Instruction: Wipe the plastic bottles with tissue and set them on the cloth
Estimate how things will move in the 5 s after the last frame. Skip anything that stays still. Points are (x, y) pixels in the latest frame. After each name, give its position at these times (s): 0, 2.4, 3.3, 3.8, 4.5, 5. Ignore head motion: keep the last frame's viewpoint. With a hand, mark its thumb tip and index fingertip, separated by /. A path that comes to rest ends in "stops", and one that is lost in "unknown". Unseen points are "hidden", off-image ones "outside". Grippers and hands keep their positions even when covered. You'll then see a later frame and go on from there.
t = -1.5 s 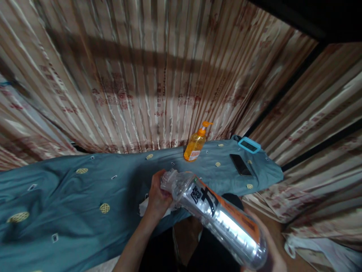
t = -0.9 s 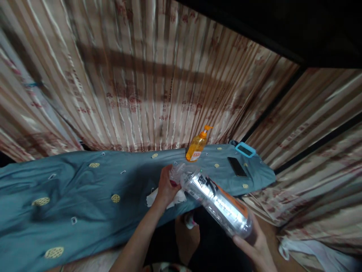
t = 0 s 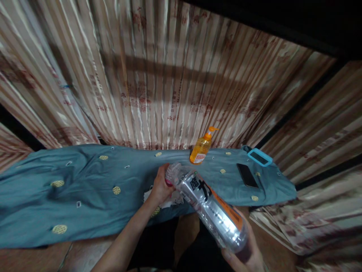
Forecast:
large clear plastic bottle with silver and orange label: (210, 211) (216, 217) (215, 218) (217, 220) stops
right hand: (225, 241)/(233, 212) (241, 231)/(238, 223) unknown

